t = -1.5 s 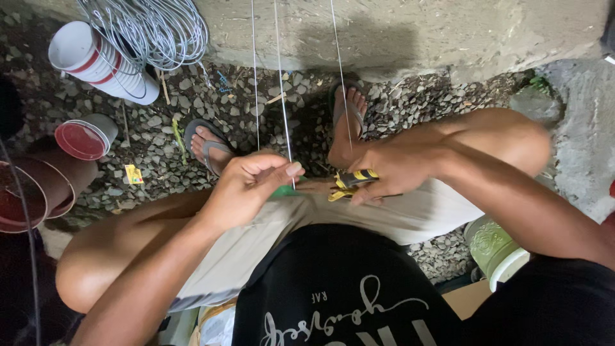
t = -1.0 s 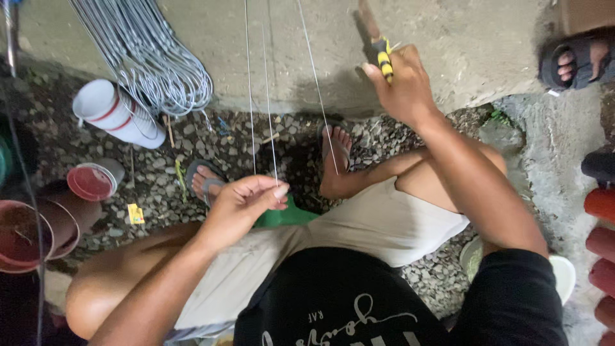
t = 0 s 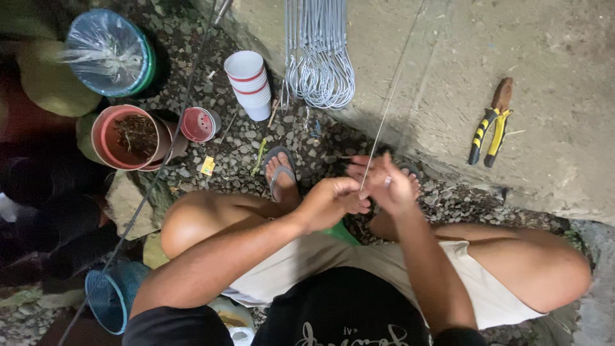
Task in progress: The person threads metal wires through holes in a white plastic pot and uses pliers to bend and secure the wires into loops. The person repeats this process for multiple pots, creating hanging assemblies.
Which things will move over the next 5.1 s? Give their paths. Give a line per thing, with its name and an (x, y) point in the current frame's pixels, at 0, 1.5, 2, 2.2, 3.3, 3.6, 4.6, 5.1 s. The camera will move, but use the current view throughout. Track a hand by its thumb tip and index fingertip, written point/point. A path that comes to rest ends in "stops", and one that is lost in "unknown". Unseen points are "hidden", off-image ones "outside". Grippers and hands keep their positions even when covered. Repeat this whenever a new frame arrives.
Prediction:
yellow and black pliers: (494, 120) (506, 130) (428, 246) (417, 261) (419, 259) (419, 257) (415, 257) (423, 250)
three-strand metal wire hanger: (394, 86) (406, 146) (402, 165) (399, 172) (405, 174) (404, 173) (404, 167) (407, 166)
left hand: (369, 192)/(375, 194) (383, 219)/(392, 212) (385, 229)/(395, 221) (386, 231)/(394, 222) (392, 229)/(399, 220) (392, 228)/(399, 219) (391, 221)/(396, 219) (392, 222)/(399, 222)
right hand: (387, 138)/(345, 147) (495, 106)/(519, 113) (442, 270)/(435, 256) (437, 282)/(425, 262) (442, 277)/(433, 263) (443, 277)/(431, 260) (428, 275)/(423, 251) (441, 253)/(439, 232)

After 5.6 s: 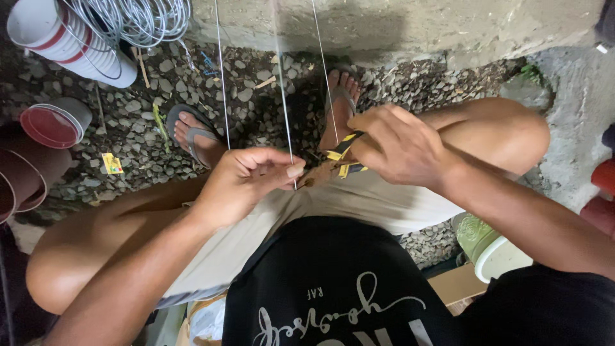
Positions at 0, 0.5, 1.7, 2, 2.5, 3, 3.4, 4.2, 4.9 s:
yellow and black pliers: (341, 161) (354, 189) (339, 188) (340, 175) outside outside outside outside outside
three-strand metal wire hanger: (283, 86) (277, 94) (280, 86) (274, 72) (268, 22) (261, 12) outside (279, 3) (266, 12)
left hand: (292, 171)/(300, 162) (287, 177)/(297, 165) (287, 174)/(291, 169) (285, 165)/(291, 163) (286, 167)/(289, 148) (281, 164)/(288, 145) (276, 160)/(285, 139) (217, 105)/(204, 85) (285, 147)/(300, 134)
right hand: (361, 151)/(359, 141) (359, 204)/(376, 215) (338, 200)/(360, 209) (346, 191)/(363, 197) outside (275, 95)/(289, 89) (130, 65)/(140, 123) (275, 73)/(274, 97) outside

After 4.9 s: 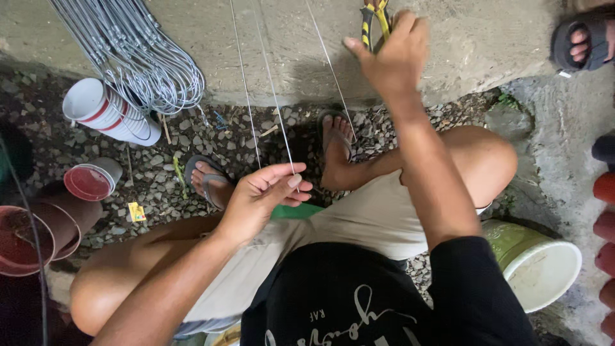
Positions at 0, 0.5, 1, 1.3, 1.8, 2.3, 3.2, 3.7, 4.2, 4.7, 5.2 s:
yellow and black pliers: (376, 17) (397, 53) (416, 24) (441, 17) (419, 21) (370, 156) (353, 202) (351, 201) (348, 201) (352, 203) (356, 211)
three-strand metal wire hanger: (271, 79) (272, 95) (267, 79) (269, 78) (267, 61) (273, 109) (285, 139) stops
left hand: (292, 180)/(304, 168) (289, 179)/(299, 175) (289, 179)/(299, 176) (291, 180)/(302, 175) (291, 174)/(301, 168) (286, 187)/(298, 182) (295, 200)/(303, 197) (296, 199)/(302, 197) (295, 198)/(302, 197) (294, 196)/(301, 196) (297, 202)/(305, 209)
right hand: (330, 18)/outside (393, 42)/(379, 45) (410, 29)/(409, 29) outside outside/(391, 12) (362, 178)/(354, 165) (351, 213)/(349, 201) (350, 213)/(351, 199) (350, 212)/(353, 200) (359, 216)/(373, 191) (364, 221)/(354, 196)

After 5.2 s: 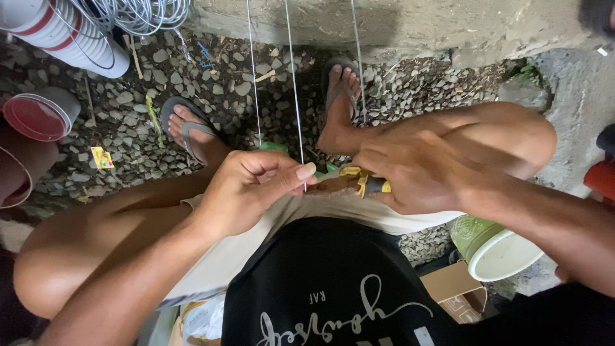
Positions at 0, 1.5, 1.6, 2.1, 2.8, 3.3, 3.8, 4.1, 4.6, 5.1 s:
yellow and black pliers: (357, 182) (355, 186) (354, 186) (353, 183) (344, 180) (361, 138) outside outside stops
three-strand metal wire hanger: (294, 86) (283, 88) (282, 87) (283, 83) (284, 76) (273, 6) outside outside outside outside
small white plastic pot: (23, 12) (23, 12) (23, 12) (23, 12) (23, 12) (23, 12) (23, 12) (23, 12) (23, 12) outside
left hand: (304, 173)/(311, 180) (292, 171)/(297, 170) (292, 173)/(296, 170) (294, 174)/(297, 169) (292, 174)/(294, 174) (290, 139)/(295, 142) (301, 136)/(308, 128) (297, 132)/(303, 125) (112, 91)/(130, 84) outside
right hand: (373, 197)/(363, 167) (359, 193)/(388, 202) (358, 189)/(387, 199) (355, 183)/(390, 186) (343, 201)/(367, 199) (356, 160)/(360, 157) outside (315, 64)/(311, 57) (289, 110)/(286, 111) (282, 112)/(286, 114)

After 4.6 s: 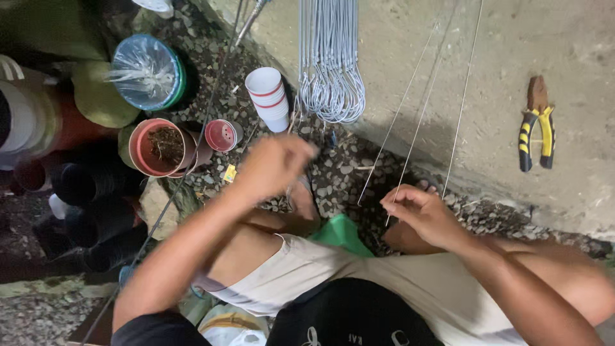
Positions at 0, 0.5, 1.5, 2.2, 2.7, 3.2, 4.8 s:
three-strand metal wire hanger: (427, 106) (426, 86) (429, 91) (441, 146) (446, 152) (416, 187) (393, 191)
small white plastic pot: (263, 84) (262, 81) (265, 103) (374, 214) (375, 236) (380, 272) (365, 276)
left hand: (302, 153)/(310, 153) (260, 72)/(246, 80) (248, 97)/(240, 75) (362, 195)/(372, 186) (374, 245)/(378, 234) (380, 270)/(385, 255) (370, 278)/(378, 266)
right hand: (390, 207)/(386, 208) (384, 207)/(384, 210) (388, 207)/(386, 207) (413, 218)/(410, 217) (417, 224)/(417, 221) (395, 245)/(398, 243) unknown

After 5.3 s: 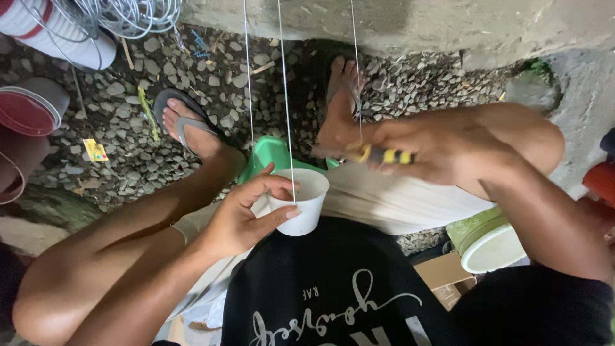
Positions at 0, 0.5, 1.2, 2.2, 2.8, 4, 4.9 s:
yellow and black pliers: (367, 154) (341, 178) (341, 184) (348, 178) (353, 196) (347, 197) (347, 199)
three-strand metal wire hanger: (286, 91) (285, 92) (285, 95) (288, 100) (298, 113) (298, 107) (298, 105)
left hand: (294, 213)/(296, 190) (293, 212)/(295, 192) (295, 214)/(296, 195) (297, 206)/(299, 197) (304, 212)/(305, 206) stops
right hand: (382, 172)/(371, 159) (358, 193)/(354, 178) (363, 198)/(368, 180) (384, 186)/(359, 182) (395, 195)/(369, 195) (381, 203)/(353, 196) (379, 207)/(352, 201)

